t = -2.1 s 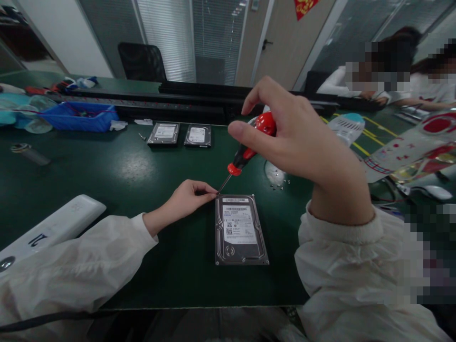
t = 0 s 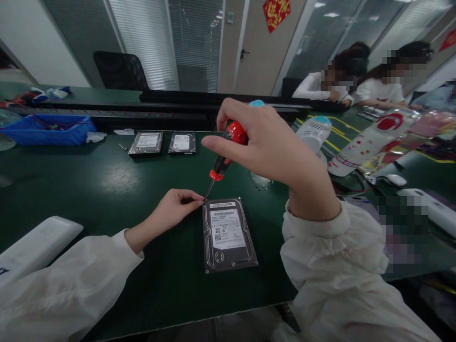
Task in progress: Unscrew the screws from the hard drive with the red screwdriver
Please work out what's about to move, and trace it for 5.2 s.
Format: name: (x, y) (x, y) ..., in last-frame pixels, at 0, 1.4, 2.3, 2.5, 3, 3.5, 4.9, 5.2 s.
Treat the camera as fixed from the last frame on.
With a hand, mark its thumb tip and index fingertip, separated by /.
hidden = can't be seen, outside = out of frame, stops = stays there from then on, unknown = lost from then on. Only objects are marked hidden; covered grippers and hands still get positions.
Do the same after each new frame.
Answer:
right hand: (209, 140)/(221, 135) (217, 146)/(214, 130) (208, 143)/(224, 130) (218, 148)/(221, 127) (208, 145)/(221, 137) (209, 138)/(224, 135) stops

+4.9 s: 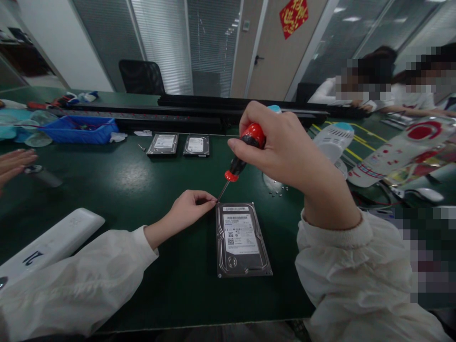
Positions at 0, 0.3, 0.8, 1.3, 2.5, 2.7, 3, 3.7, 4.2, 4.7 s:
right hand: (229, 142)/(242, 139) (230, 141)/(243, 139) (231, 148)/(241, 134) (225, 149)/(237, 136) (229, 147)/(232, 136) (232, 149)/(230, 134) (230, 151)/(231, 134) (234, 145)/(242, 134) (229, 150)/(238, 129) (225, 148)/(240, 138)

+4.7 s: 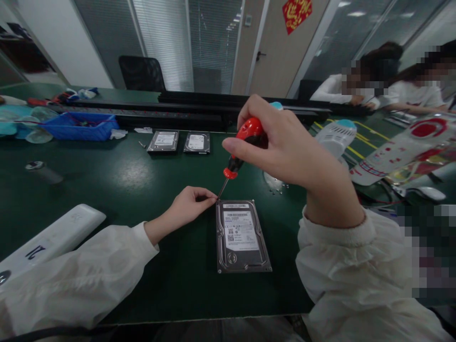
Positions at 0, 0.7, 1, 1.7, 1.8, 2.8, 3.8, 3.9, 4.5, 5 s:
right hand: (226, 143)/(241, 134) (232, 143)/(236, 128) (233, 140)/(238, 130) (233, 138)/(237, 128) (232, 134)/(239, 128) (234, 144)/(241, 127) (242, 151)/(246, 133) (237, 147)/(244, 134) (236, 145)/(243, 134) (240, 144)/(243, 131)

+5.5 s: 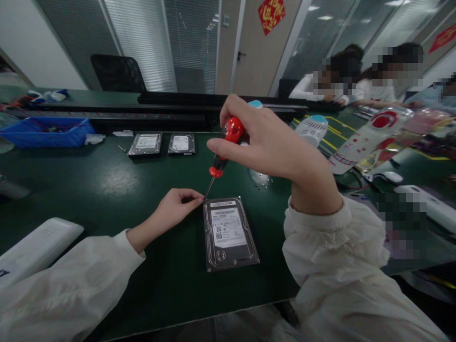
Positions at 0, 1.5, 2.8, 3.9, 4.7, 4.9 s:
right hand: (210, 144)/(222, 133) (210, 142)/(216, 128) (215, 149)/(216, 130) (217, 141)/(219, 127) (220, 142)/(223, 126) (217, 145)/(224, 133)

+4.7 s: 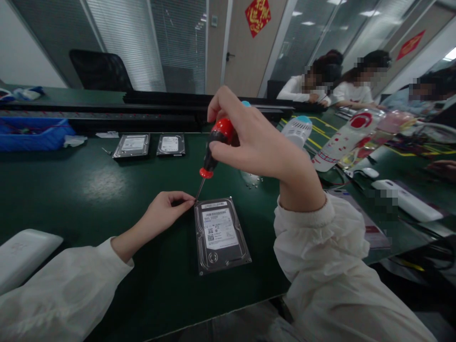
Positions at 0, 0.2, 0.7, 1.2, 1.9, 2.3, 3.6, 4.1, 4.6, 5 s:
red and black screwdriver: (212, 160) (213, 159) (276, 120) (306, 207) (308, 229) (309, 229) (312, 231) (310, 231) (325, 218) (320, 152)
left hand: (197, 202)/(198, 204) (197, 201)/(198, 204) (195, 201)/(198, 203) (198, 200)/(198, 202) (249, 189)/(249, 191) (246, 187)/(248, 189) unknown
right hand: (208, 143)/(210, 127) (205, 146)/(211, 134) (283, 79)/(305, 85) (334, 195)/(334, 200) (335, 220)/(333, 226) (336, 220)/(334, 226) (336, 224)/(338, 230) (337, 221)/(338, 231) (357, 200)/(354, 199) (378, 106)/(410, 81)

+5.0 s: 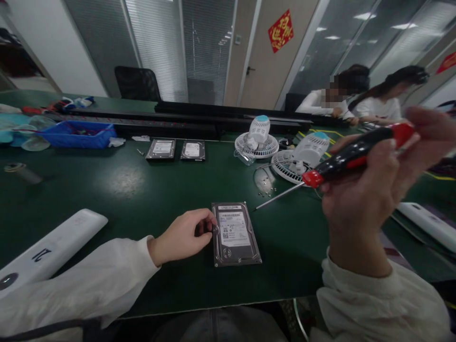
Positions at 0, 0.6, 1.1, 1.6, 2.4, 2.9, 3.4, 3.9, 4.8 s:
red and black screwdriver: (331, 169) (255, 180) (224, 184) (222, 183) (220, 187) (224, 187) (229, 187) stops
right hand: (380, 137)/(407, 120) (250, 169)/(279, 144) (214, 191)/(230, 133) (215, 188)/(230, 136) (218, 189)/(212, 150) (219, 177)/(218, 151) (230, 171)/(217, 145) (226, 171)/(219, 140) (234, 174)/(218, 150)

